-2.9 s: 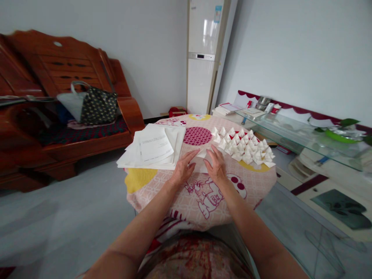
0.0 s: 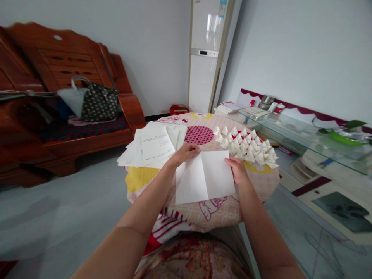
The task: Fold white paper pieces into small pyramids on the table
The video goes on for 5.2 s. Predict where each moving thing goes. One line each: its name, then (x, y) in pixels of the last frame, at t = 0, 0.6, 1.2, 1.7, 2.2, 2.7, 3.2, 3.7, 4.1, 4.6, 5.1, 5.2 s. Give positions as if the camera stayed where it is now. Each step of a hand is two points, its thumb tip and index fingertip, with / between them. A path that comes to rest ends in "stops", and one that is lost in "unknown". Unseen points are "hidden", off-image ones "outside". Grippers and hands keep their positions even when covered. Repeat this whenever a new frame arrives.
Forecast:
white paper piece: (217, 174) (218, 184) (221, 184) (222, 184) (218, 177) (222, 171) (223, 172) (223, 172) (224, 173) stops
white paper piece: (191, 178) (198, 182) (197, 183) (198, 183) (194, 178) (198, 172) stops
left hand: (203, 152)/(196, 155) (213, 151)/(205, 154) (212, 154)/(207, 157) (210, 155)/(207, 156) (204, 155)/(201, 156) (201, 156)/(205, 151) (203, 163)/(204, 155) (204, 163)/(204, 155) (204, 163)/(204, 155) (203, 163)/(203, 155) (204, 169)/(204, 160) (204, 169)/(204, 160)
right hand: (224, 160)/(223, 162) (213, 147)/(211, 153) (212, 156)/(214, 158) (212, 156)/(213, 157) (224, 161)/(226, 161) (230, 158)/(232, 161) (232, 159)/(231, 162) (233, 165)/(234, 172) (237, 168)/(235, 171) (233, 170)/(235, 177) (237, 172)/(237, 177) (236, 173)/(235, 175)

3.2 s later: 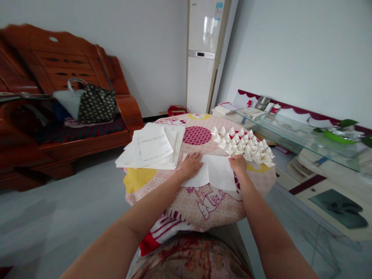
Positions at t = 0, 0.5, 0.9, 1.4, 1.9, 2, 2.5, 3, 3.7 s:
white paper piece: (221, 172) (221, 172) (222, 173) (223, 173) (225, 172) (224, 172) (228, 174) (231, 175) (231, 174)
left hand: (201, 163)/(202, 155) (202, 163)/(202, 155) (202, 163)/(202, 155) (202, 163)/(201, 155) (202, 169)/(202, 160) (203, 169)/(202, 160) (203, 169)/(202, 160) (196, 166)/(192, 156) (183, 163)/(185, 157)
right hand: (230, 159)/(229, 162) (231, 164)/(232, 172) (235, 167)/(233, 171) (231, 170)/(233, 176) (235, 172)/(235, 177) (233, 173)/(233, 175) (238, 182)/(235, 176) (240, 183)/(237, 179) (240, 183)/(237, 179)

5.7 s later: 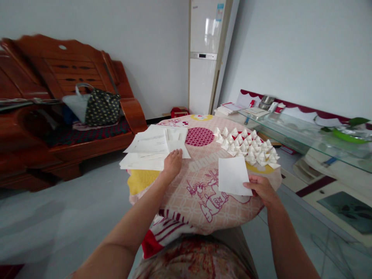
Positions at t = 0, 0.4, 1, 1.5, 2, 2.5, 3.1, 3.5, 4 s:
white paper piece: (234, 175) (234, 175) (225, 169) stops
white paper piece: (180, 150) (176, 153) (176, 153) (176, 153) (177, 152) (189, 150) stops
printed white paper sheet: (149, 142) (155, 135) (158, 132) (157, 131) (156, 132) (156, 132) (146, 138) (151, 131) (153, 141)
left hand: (178, 158)/(181, 151) (182, 144)/(173, 132) (181, 149)/(173, 141) (179, 148)/(171, 140) (172, 146)/(167, 138) (164, 135)/(164, 137) (138, 149)/(118, 141) (155, 149)/(160, 143) (157, 155)/(161, 153)

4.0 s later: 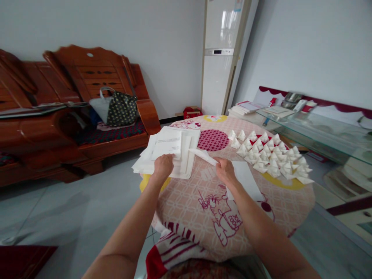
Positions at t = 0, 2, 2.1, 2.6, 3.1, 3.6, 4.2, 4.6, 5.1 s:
white paper piece: (203, 156) (209, 152) (204, 155) (202, 155) (200, 160) (202, 157) (196, 159) (199, 161) (199, 156)
left hand: (169, 158)/(173, 156) (159, 159)/(144, 148) (160, 157)/(147, 145) (174, 159)/(176, 154) (175, 159)/(175, 153) (175, 159)/(175, 154) (176, 158)/(177, 153) (178, 153)/(180, 148) (187, 155)/(192, 154)
right hand: (218, 163)/(211, 159) (221, 161)/(214, 151) (218, 162)/(210, 153) (216, 161)/(210, 152) (211, 162)/(206, 155) (215, 158)/(210, 153) (206, 162)/(202, 154) (208, 165)/(204, 164) (206, 160)/(203, 157)

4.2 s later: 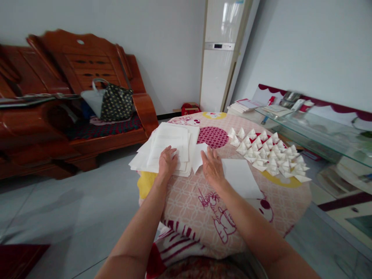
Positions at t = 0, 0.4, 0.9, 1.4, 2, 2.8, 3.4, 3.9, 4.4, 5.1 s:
white paper piece: (241, 178) (241, 178) (241, 178) (241, 178) (241, 178) (239, 177) (237, 175) (236, 173) (233, 168) (226, 171)
white paper piece: (198, 157) (200, 158) (201, 153) (202, 150) (198, 147) (202, 147) stops
left hand: (175, 155)/(176, 151) (177, 150)/(179, 146) (187, 153)/(191, 151) (189, 155)/(192, 151) (186, 150)/(191, 149) (203, 151)/(207, 148) (222, 166)/(223, 149) (218, 160)/(219, 154) (219, 167)/(224, 155) (216, 179)/(214, 179)
right hand: (205, 160)/(202, 152) (207, 163)/(204, 162) (205, 158)/(202, 155) (208, 152)/(204, 150) (202, 150)/(199, 150) (250, 176)/(246, 171) (245, 177)/(243, 163) (237, 175)/(241, 162) (247, 177)/(237, 170) (236, 181)/(234, 182)

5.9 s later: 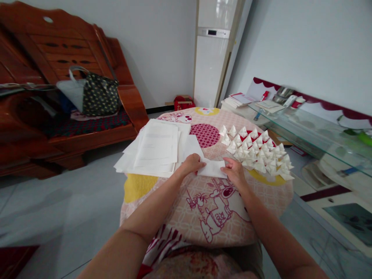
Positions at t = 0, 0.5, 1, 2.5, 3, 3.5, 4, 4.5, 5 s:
left hand: (203, 165)/(200, 170) (199, 165)/(197, 171) (197, 167)/(196, 172) (198, 165)/(196, 173) (197, 165)/(194, 167) (200, 165)/(209, 166) (207, 175)/(215, 170) stops
right hand: (221, 168)/(221, 159) (221, 169)/(220, 162) (222, 168)/(219, 169) (222, 168)/(219, 170) (222, 168)/(219, 169) (221, 168)/(219, 168) (224, 168)/(222, 167) (217, 175)/(213, 177) (218, 178)/(216, 179)

